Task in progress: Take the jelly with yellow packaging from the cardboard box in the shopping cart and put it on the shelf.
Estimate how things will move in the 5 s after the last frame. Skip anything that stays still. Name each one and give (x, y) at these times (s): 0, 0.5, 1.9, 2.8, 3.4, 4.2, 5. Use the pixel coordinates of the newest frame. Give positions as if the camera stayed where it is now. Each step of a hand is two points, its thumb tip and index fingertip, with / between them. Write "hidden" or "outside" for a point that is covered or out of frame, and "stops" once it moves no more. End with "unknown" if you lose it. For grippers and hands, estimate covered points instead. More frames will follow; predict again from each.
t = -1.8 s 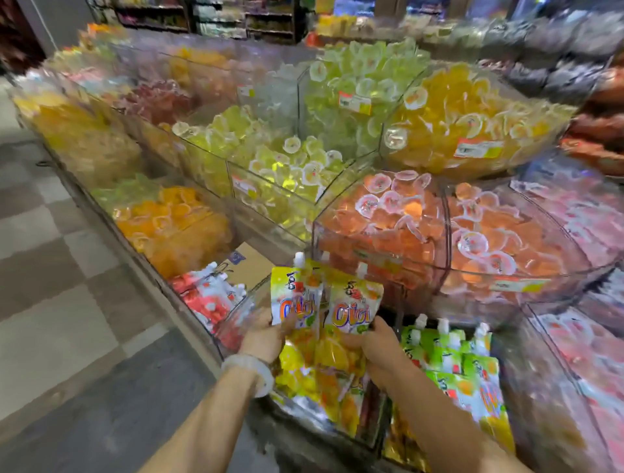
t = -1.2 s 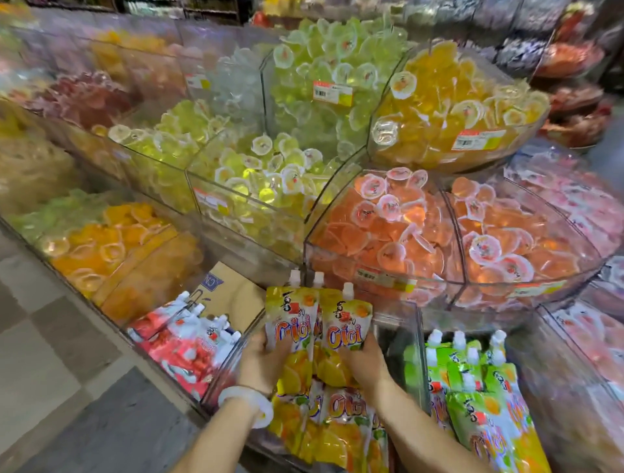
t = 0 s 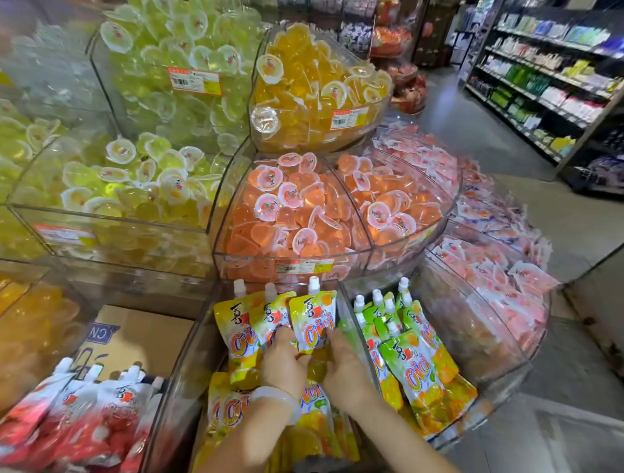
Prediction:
left hand: (305, 354)/(292, 337) (290, 357)/(285, 324) outside outside outside outside outside
right hand: (328, 363)/(326, 325) (319, 386)/(315, 339) outside outside outside outside outside

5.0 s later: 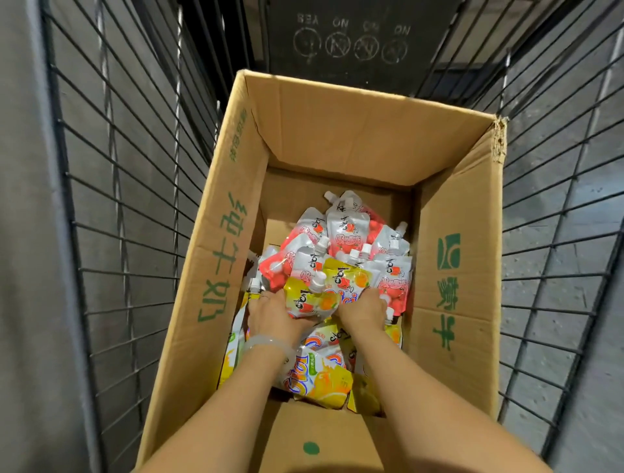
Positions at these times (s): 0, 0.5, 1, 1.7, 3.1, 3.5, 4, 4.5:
yellow Cici jelly pouch: (309, 298) (291, 294) outside hidden hidden hidden hidden hidden
yellow Cici jelly pouch: (347, 284) (376, 257) outside hidden hidden hidden hidden hidden
left hand: (318, 315)/(293, 301) (313, 296)/(286, 281) outside unknown
right hand: (332, 300)/(358, 296) (359, 265)/(364, 266) outside/(421, 439) unknown

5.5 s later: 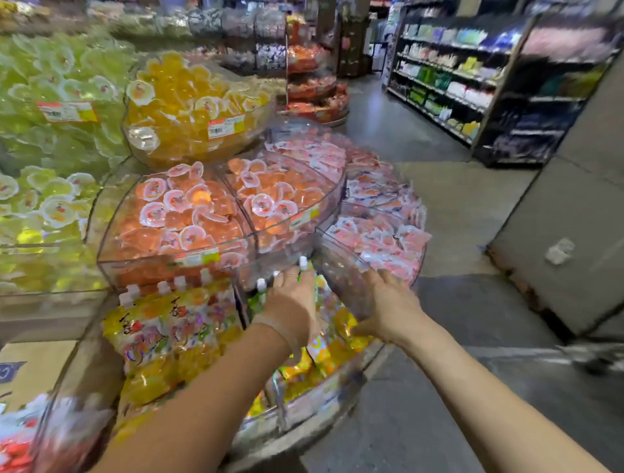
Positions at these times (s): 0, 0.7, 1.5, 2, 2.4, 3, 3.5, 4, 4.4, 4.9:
left hand: (328, 319)/(311, 265) outside outside outside outside outside outside outside outside outside
right hand: (344, 326)/(360, 272) outside outside outside outside outside outside outside outside outside

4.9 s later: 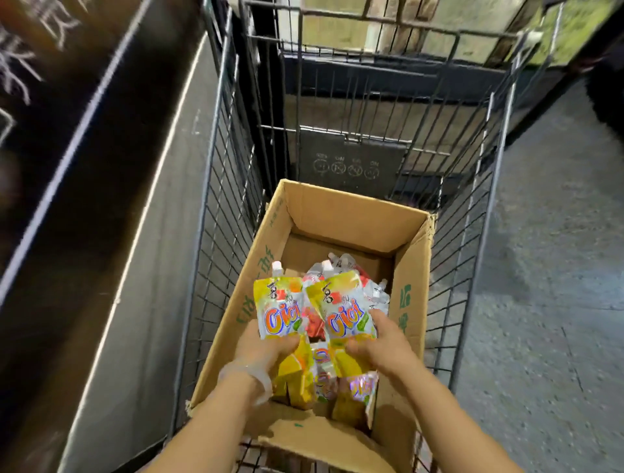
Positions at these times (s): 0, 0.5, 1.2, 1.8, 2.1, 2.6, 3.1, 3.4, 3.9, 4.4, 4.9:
yellow Cici jelly pouch: (283, 324) (232, 436) hidden hidden hidden hidden hidden hidden hidden hidden hidden
yellow Cici jelly pouch: (344, 320) (318, 378) hidden hidden hidden hidden hidden hidden hidden hidden hidden
left hand: (305, 341)/(288, 324) (292, 458)/(257, 425) unknown
right hand: (345, 351)/(349, 323) (330, 436)/(324, 374) unknown

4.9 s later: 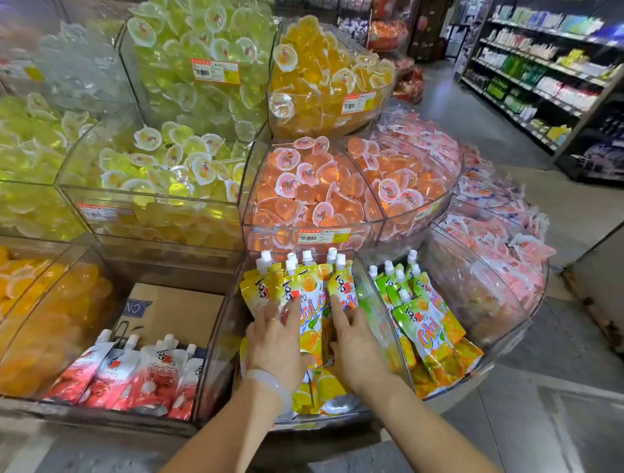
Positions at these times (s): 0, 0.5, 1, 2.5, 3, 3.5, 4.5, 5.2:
left hand: (317, 348)/(299, 290) (305, 315)/(329, 275) (306, 335)/(317, 280) outside outside outside outside outside
right hand: (338, 342)/(334, 289) (337, 354)/(333, 328) (347, 361)/(345, 346) outside outside outside outside outside

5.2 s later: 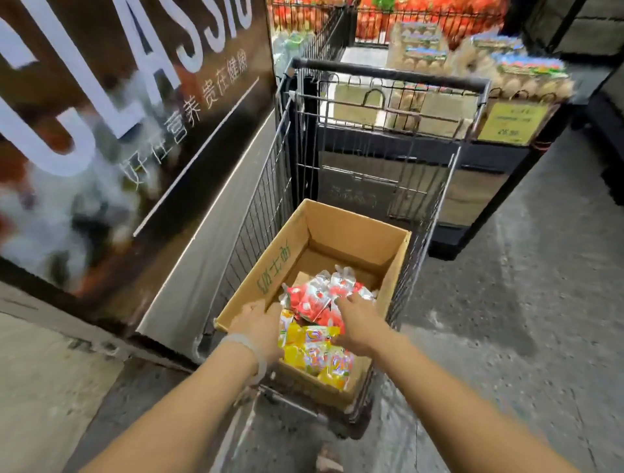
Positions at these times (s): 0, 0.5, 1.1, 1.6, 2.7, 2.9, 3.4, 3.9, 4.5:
yellow Cici jelly pouch: (314, 349) (314, 349) (307, 342) (304, 340) (200, 389) outside hidden hidden hidden
yellow Cici jelly pouch: (337, 367) (340, 358) (328, 356) (331, 356) (256, 346) outside hidden hidden hidden
left hand: (285, 346)/(279, 308) (300, 340)/(304, 313) (310, 342)/(306, 324) (303, 334)/(298, 327) (225, 392)/(206, 380) outside unknown
right hand: (328, 338)/(337, 304) (320, 353)/(337, 353) (305, 340)/(340, 349) (307, 347)/(338, 347) (258, 363)/(247, 317) outside unknown

